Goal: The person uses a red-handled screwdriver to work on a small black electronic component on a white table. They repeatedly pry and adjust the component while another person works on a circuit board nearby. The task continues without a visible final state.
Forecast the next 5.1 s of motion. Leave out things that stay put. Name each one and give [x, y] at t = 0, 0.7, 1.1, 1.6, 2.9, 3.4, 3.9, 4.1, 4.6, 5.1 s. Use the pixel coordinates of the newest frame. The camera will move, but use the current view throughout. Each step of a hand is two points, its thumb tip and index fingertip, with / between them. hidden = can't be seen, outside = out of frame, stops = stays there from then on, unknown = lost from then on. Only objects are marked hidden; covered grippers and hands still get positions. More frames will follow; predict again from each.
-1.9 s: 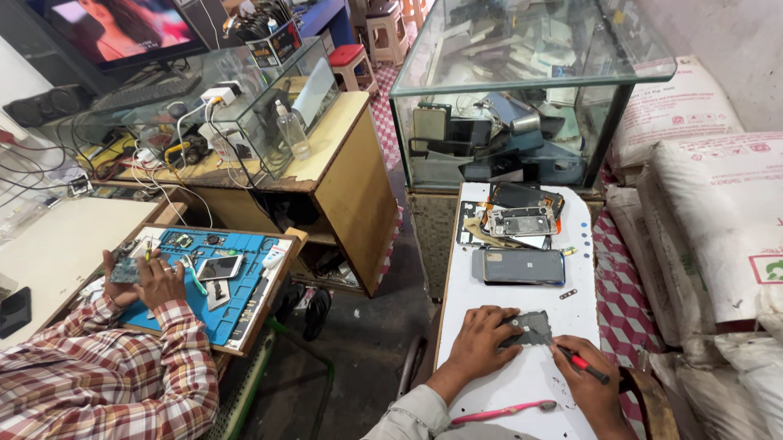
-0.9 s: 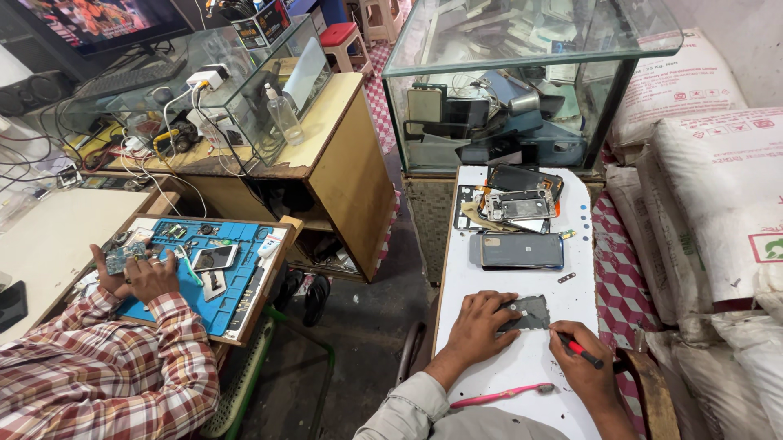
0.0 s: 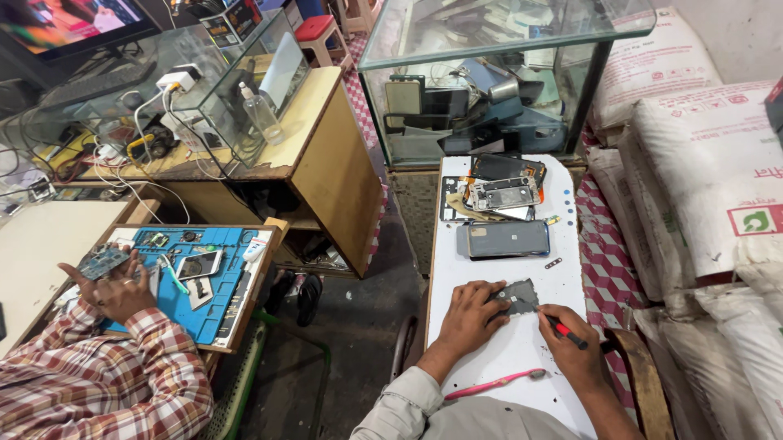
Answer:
red and black screwdriver: [563, 330] [562, 325] [561, 324] [565, 331] [570, 345] [568, 349] [564, 346] [571, 346] [565, 344] [564, 339]
dark grey phone back panel: [514, 298] [514, 296] [514, 294] [515, 294] [512, 313] [514, 315] [514, 314] [514, 313] stops
left hand: [507, 323]/[507, 305] [507, 324]/[508, 305] [507, 323]/[508, 304] [506, 322]/[505, 306] [510, 333]/[505, 319] [518, 338]/[513, 307] [518, 339]/[519, 310] [518, 338]/[517, 310] [519, 338]/[517, 309] [514, 328]/[514, 302]
right hand: [539, 316]/[543, 308] [538, 313]/[541, 303] [536, 311]/[540, 302] [538, 316]/[541, 300] [547, 337]/[549, 328] [546, 340]/[547, 332] [546, 336]/[542, 322] [548, 339]/[546, 329] [545, 337]/[542, 325] [541, 331]/[538, 319]

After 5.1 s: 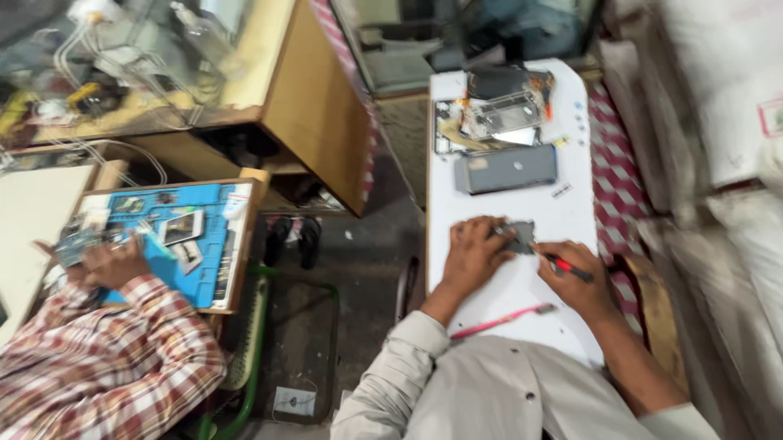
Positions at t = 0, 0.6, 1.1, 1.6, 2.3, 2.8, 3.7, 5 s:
red and black screwdriver: [564, 265] [562, 267] [551, 275] [551, 274] [566, 260] [564, 257] [544, 259] [542, 261]
dark grey phone back panel: [514, 237] [508, 240] [509, 239] [510, 238] [505, 237] [494, 240] [512, 239] [512, 238]
left hand: [512, 259]/[512, 233] [512, 264]/[510, 238] [512, 267]/[513, 248] [511, 268]/[511, 259] [501, 249]/[498, 246] [407, 231]/[399, 220] [506, 262]/[504, 242] [504, 260]/[503, 242]
right hand: [541, 259]/[537, 247] [540, 261]/[536, 250] [529, 274]/[526, 259] [529, 278]/[523, 266] [543, 261]/[537, 246] [543, 256]/[539, 240] [518, 260]/[527, 242] [526, 254]/[529, 244]

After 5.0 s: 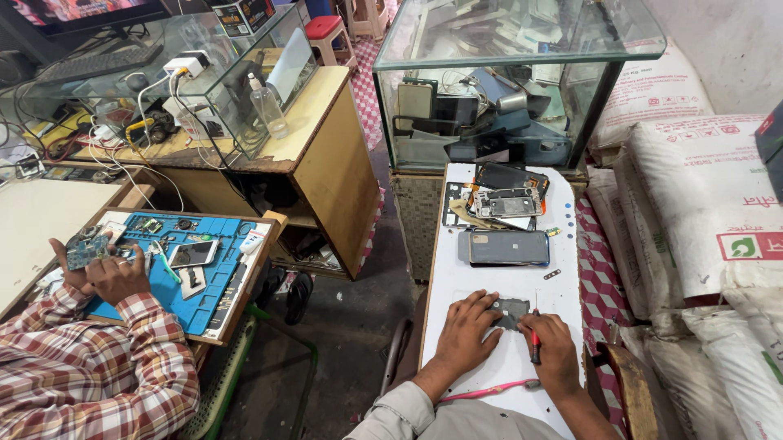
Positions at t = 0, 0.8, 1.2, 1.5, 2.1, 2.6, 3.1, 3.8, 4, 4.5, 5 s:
red and black screwdriver: [535, 339] [535, 331] [540, 327] [540, 330] [535, 335] [536, 326] [543, 329] [643, 339] [669, 360] [641, 358] [648, 356]
left hand: [499, 333]/[499, 315] [499, 334]/[498, 317] [498, 333]/[494, 327] [498, 333]/[494, 327] [498, 333]/[495, 324] [498, 333]/[494, 329] [497, 335]/[490, 333] [499, 338]/[491, 335] [502, 340]/[491, 334] [502, 341]/[507, 316] [511, 339]/[506, 327]
right hand: [520, 329]/[523, 320] [524, 323]/[526, 315] [526, 319]/[529, 313] [524, 321]/[529, 315] [528, 328]/[526, 320] [534, 322]/[529, 312] [535, 320]/[532, 312] [624, 322]/[626, 324] [651, 343]/[652, 346] [632, 343]/[631, 339] [636, 341]/[636, 342]

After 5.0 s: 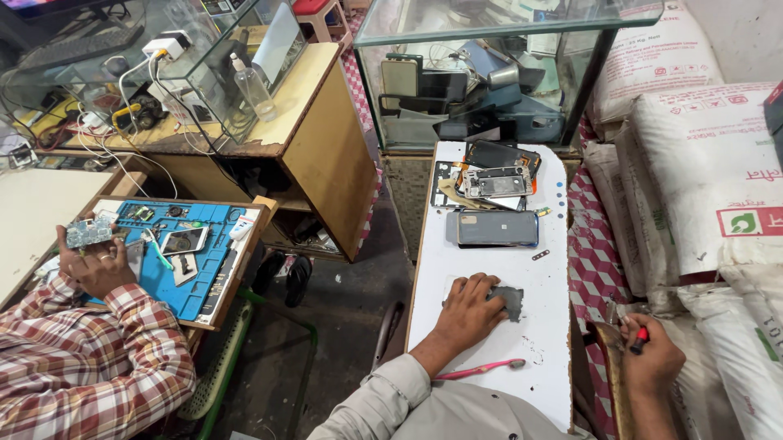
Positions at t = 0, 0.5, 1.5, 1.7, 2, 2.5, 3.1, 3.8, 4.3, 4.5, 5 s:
red and black screwdriver: [642, 334] [641, 336] [639, 335] [632, 339] [579, 331] [536, 328] [533, 327] [530, 324] [526, 315] stops
left hand: [503, 319]/[498, 307] [501, 315]/[503, 310] [502, 311]/[505, 310] [501, 310]/[505, 308] [503, 314]/[508, 311] [506, 312]/[511, 304] [508, 308]/[505, 303] [506, 304]/[505, 298] [503, 302]/[503, 300] [500, 305]/[499, 297] [499, 313]/[499, 291]
right hand: [630, 319]/[631, 320] [633, 317]/[635, 323] [626, 317]/[630, 323] [622, 318]/[625, 319] [562, 312]/[562, 304] [524, 313]/[524, 302] [520, 314]/[525, 298] [511, 316]/[520, 303] [521, 310]/[517, 298] stops

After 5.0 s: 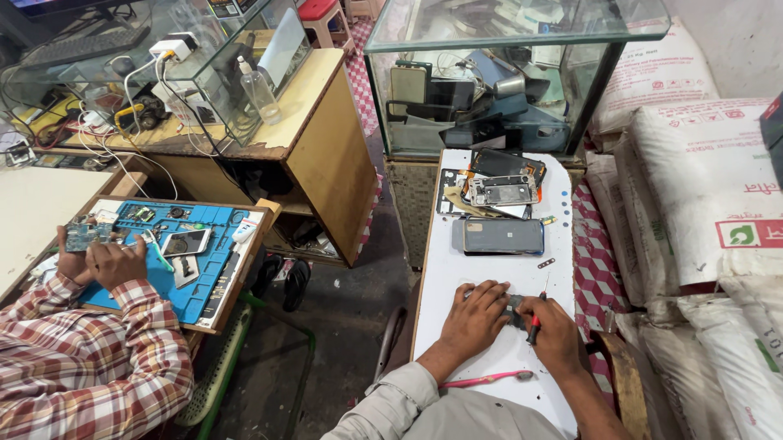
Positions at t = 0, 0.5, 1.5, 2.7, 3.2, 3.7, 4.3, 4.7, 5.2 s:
red and black screwdriver: [536, 321] [540, 319] [534, 328] [603, 351] [664, 355] [675, 357] [673, 359] [668, 358] [681, 367]
dark grey phone back panel: [514, 310] [515, 314] [513, 310] [536, 341] [529, 331] stops
left hand: [505, 320]/[506, 298] [506, 319]/[511, 300] [501, 316]/[506, 296] [524, 347]/[531, 326] [516, 338]/[523, 318] stops
right hand: [524, 314]/[524, 305] [523, 313]/[526, 304] [517, 316]/[523, 312] [577, 335]/[580, 334] [641, 330]/[647, 333] [665, 336]/[660, 337] [662, 340]/[656, 337] [657, 341]/[650, 335] [667, 341]/[657, 342]

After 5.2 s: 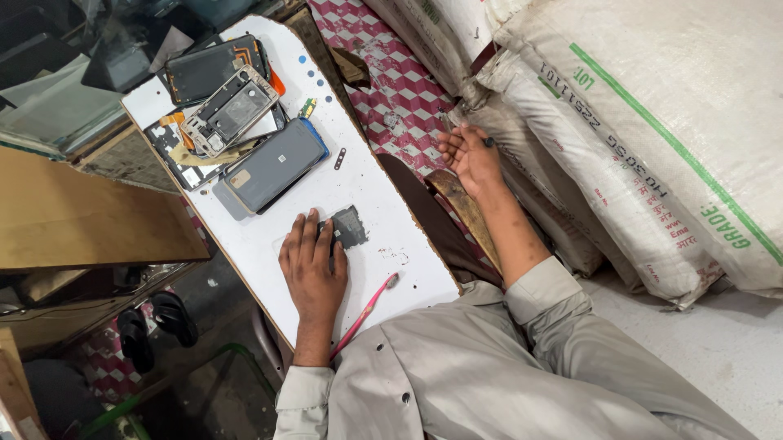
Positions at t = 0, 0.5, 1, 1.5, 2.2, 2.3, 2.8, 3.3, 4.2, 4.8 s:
red and black screwdriver: [485, 139] [480, 136] [407, 234] [401, 248] [401, 248] [401, 248] [401, 246] [401, 247] [400, 240] [400, 237]
dark grey phone back panel: [345, 229] [341, 231] [340, 232] [341, 229] [341, 228] [341, 228] [341, 228] [341, 228] [335, 228] [324, 233]
left hand: [336, 243]/[328, 221] [340, 247]/[325, 227] [345, 248]/[324, 230] [354, 250]/[328, 227] [355, 250]/[328, 226] [355, 250]/[328, 226] [354, 249]/[328, 225] [354, 249]/[328, 226] [353, 253]/[333, 236] [327, 250]/[322, 251]
right hand: [464, 125]/[459, 132] [489, 120]/[459, 119] [387, 238]/[379, 225] [381, 252]/[374, 244] stops

